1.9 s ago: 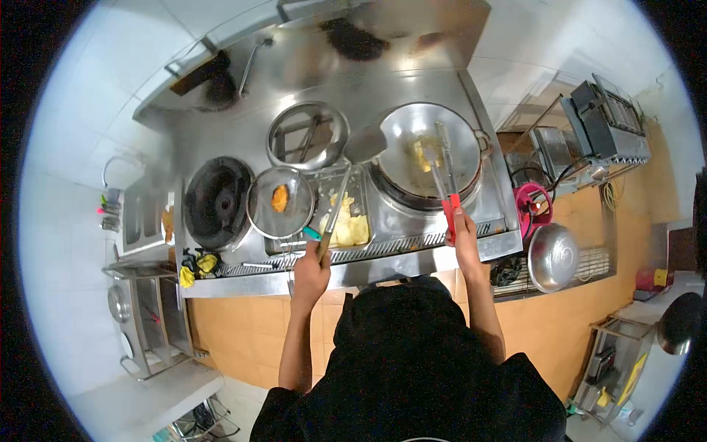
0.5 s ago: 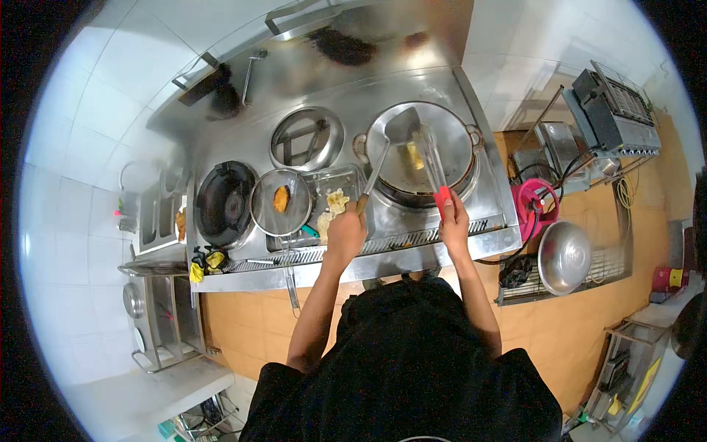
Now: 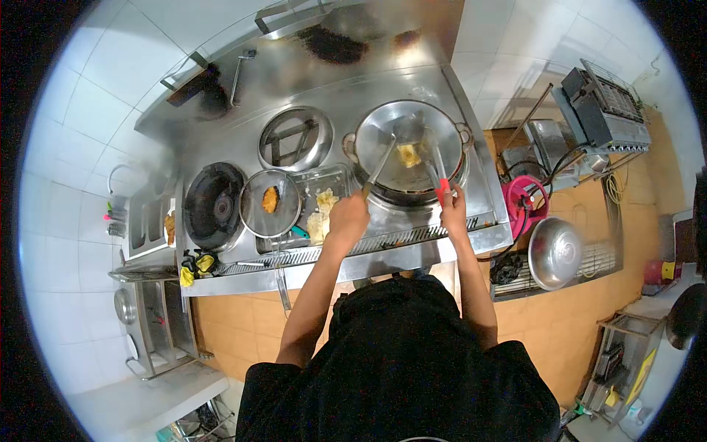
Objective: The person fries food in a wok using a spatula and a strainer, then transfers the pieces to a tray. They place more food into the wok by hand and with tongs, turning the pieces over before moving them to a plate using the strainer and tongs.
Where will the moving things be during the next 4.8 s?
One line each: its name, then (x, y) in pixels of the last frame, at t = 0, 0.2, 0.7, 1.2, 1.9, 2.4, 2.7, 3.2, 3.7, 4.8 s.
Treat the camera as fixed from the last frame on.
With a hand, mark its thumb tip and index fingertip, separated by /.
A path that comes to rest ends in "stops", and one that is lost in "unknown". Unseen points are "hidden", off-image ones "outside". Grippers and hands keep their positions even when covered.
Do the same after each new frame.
left hand: (365, 202)/(359, 199) (364, 195)/(361, 193) (366, 190)/(361, 186) (358, 184)/(356, 185) (359, 190)/(359, 188) (365, 190)/(361, 188) (355, 188)/(353, 186) (365, 190)/(358, 187) (359, 191)/(358, 189) (354, 201)/(347, 199)

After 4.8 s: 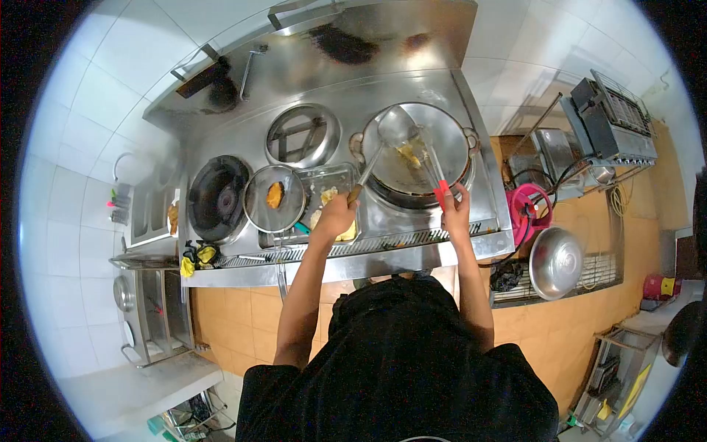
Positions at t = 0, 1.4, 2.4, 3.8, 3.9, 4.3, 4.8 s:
red-handled metal tongs: (435, 173) (444, 163) (442, 161) (437, 160) (440, 157) (441, 171) (432, 176)
left hand: (358, 201)/(351, 198) (357, 210)/(349, 207) stops
right hand: (447, 189)/(454, 183) (458, 173)/(455, 175) (456, 169)/(457, 171) (450, 170)/(448, 171) (455, 164)/(451, 165) (455, 179)/(455, 179) (447, 186)/(446, 186)

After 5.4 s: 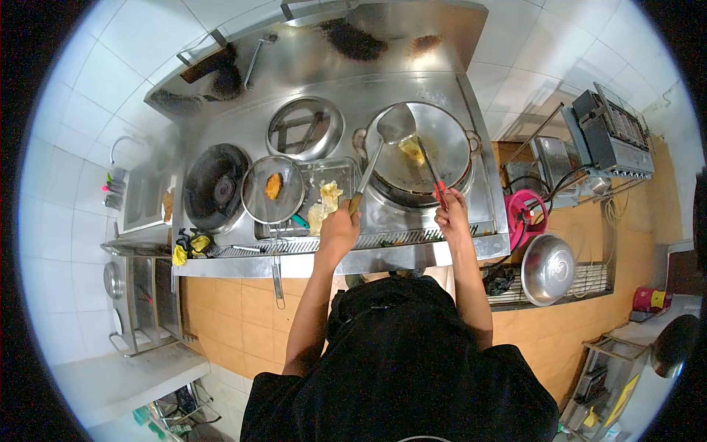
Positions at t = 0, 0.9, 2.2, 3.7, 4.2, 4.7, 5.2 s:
metal spatula with wooden handle: (376, 157) (375, 156) (371, 158) (372, 156) (366, 161) stops
red-handled metal tongs: (431, 172) (430, 172) (434, 173) (450, 175) (449, 165) (449, 173) (456, 166)
left hand: (357, 211)/(350, 207) (355, 209)/(348, 203) (351, 209)/(344, 200) (344, 205)/(338, 201) (343, 211)/(337, 205) stops
right hand: (446, 186)/(451, 187) (446, 189)/(449, 189) (448, 184)/(447, 184) (461, 202)/(462, 183) (460, 196)/(464, 177) (457, 194)/(462, 188) (462, 177)/(467, 179)

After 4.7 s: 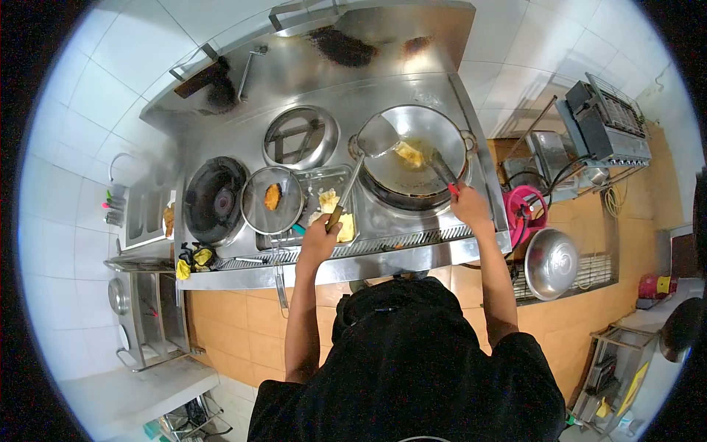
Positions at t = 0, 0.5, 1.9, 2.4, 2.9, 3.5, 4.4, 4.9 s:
metal spatula with wooden handle: (358, 167) (359, 169) (362, 165) (373, 155) (371, 152) (371, 154) (419, 166) (420, 166)
red-handled metal tongs: (445, 175) (452, 167) (448, 176) (458, 170) (451, 168) (454, 170) (403, 174) (397, 178)
left hand: (340, 223)/(333, 218) (342, 223)/(335, 216) (350, 225)/(344, 212) (357, 211)/(352, 200) (359, 208)/(354, 196) (355, 208)/(349, 194) (415, 203)/(416, 201) (418, 202)/(417, 202)
right hand: (454, 195)/(459, 188) (459, 178)/(464, 179) (458, 192)/(454, 198) (468, 166)/(477, 185) (461, 166)/(467, 186) (464, 172)/(469, 193) (411, 214)/(416, 200) (413, 222)/(416, 202)

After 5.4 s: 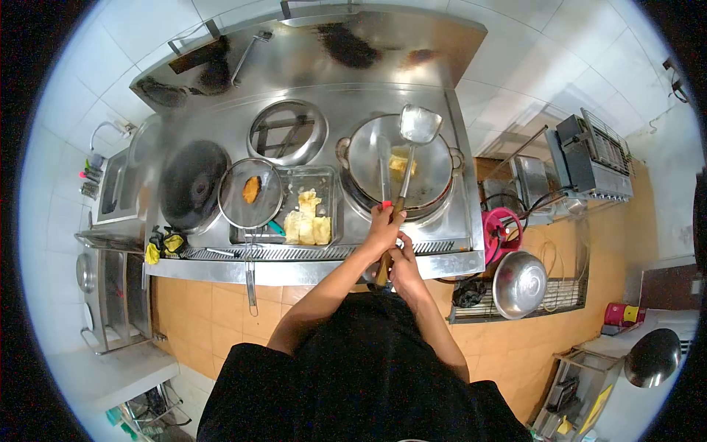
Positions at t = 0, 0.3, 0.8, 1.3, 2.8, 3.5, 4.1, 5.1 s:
metal spatula with wooden handle: (405, 179) (418, 175) (454, 192) (467, 164) (443, 166) (437, 173) (447, 173) (435, 172)
red-handled metal tongs: (384, 183) (389, 173) (371, 153) (367, 150) (370, 151) (374, 144) (380, 142) (373, 137)
battered yellow food piece: (401, 165) (401, 165) (401, 165) (401, 163) (386, 159) (389, 152) (400, 149) (392, 145)
left hand: (405, 208)/(400, 209) (395, 206)/(394, 203) (345, 170)/(347, 161) (344, 150)/(346, 143) (348, 142)/(353, 140) (356, 149)/(359, 143) (366, 155)/(369, 149) (359, 148)/(361, 143)
right hand: (392, 240)/(394, 229) (409, 246)/(419, 228) (512, 230)/(495, 205) (522, 149)/(499, 142) (503, 155)/(488, 153) (500, 174)/(489, 171) (502, 184)/(487, 169) (485, 189)/(470, 175)

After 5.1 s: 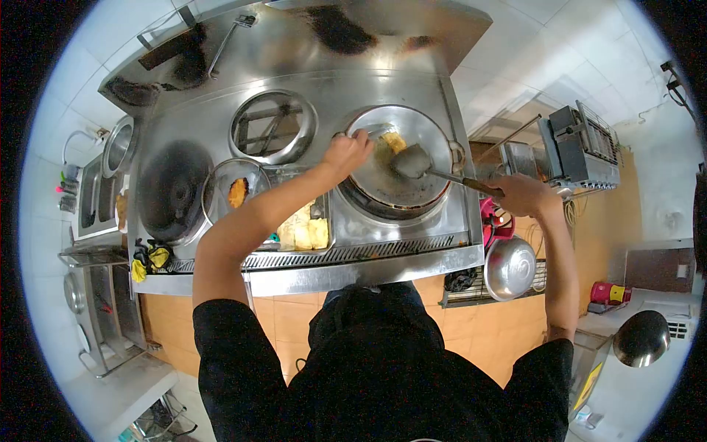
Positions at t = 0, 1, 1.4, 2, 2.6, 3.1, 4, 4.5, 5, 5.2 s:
metal spatula with wooden handle: (444, 175) (456, 192) (464, 172) (449, 151) (450, 180) (442, 180) (431, 177) (420, 189) stops
red-handled metal tongs: (373, 134) (382, 132) (387, 125) (367, 141) (379, 117) (375, 134) (362, 116) (353, 141) (360, 168) (364, 166)
left hand: (358, 146)/(360, 140) (367, 143)/(369, 137) (371, 138)/(374, 131) (351, 153)/(355, 144) (367, 131)/(369, 122) (362, 141)/(364, 135) (336, 134)/(340, 116) (328, 163)/(333, 142) (340, 177)/(344, 173) (345, 174)/(345, 172)
right hand: (497, 195)/(480, 179) (518, 213)/(499, 196) (518, 178)/(501, 167) (505, 171)/(487, 157) (516, 185)/(505, 175) (496, 189)/(484, 184) (465, 248)/(463, 224) (447, 259)/(448, 233) stops

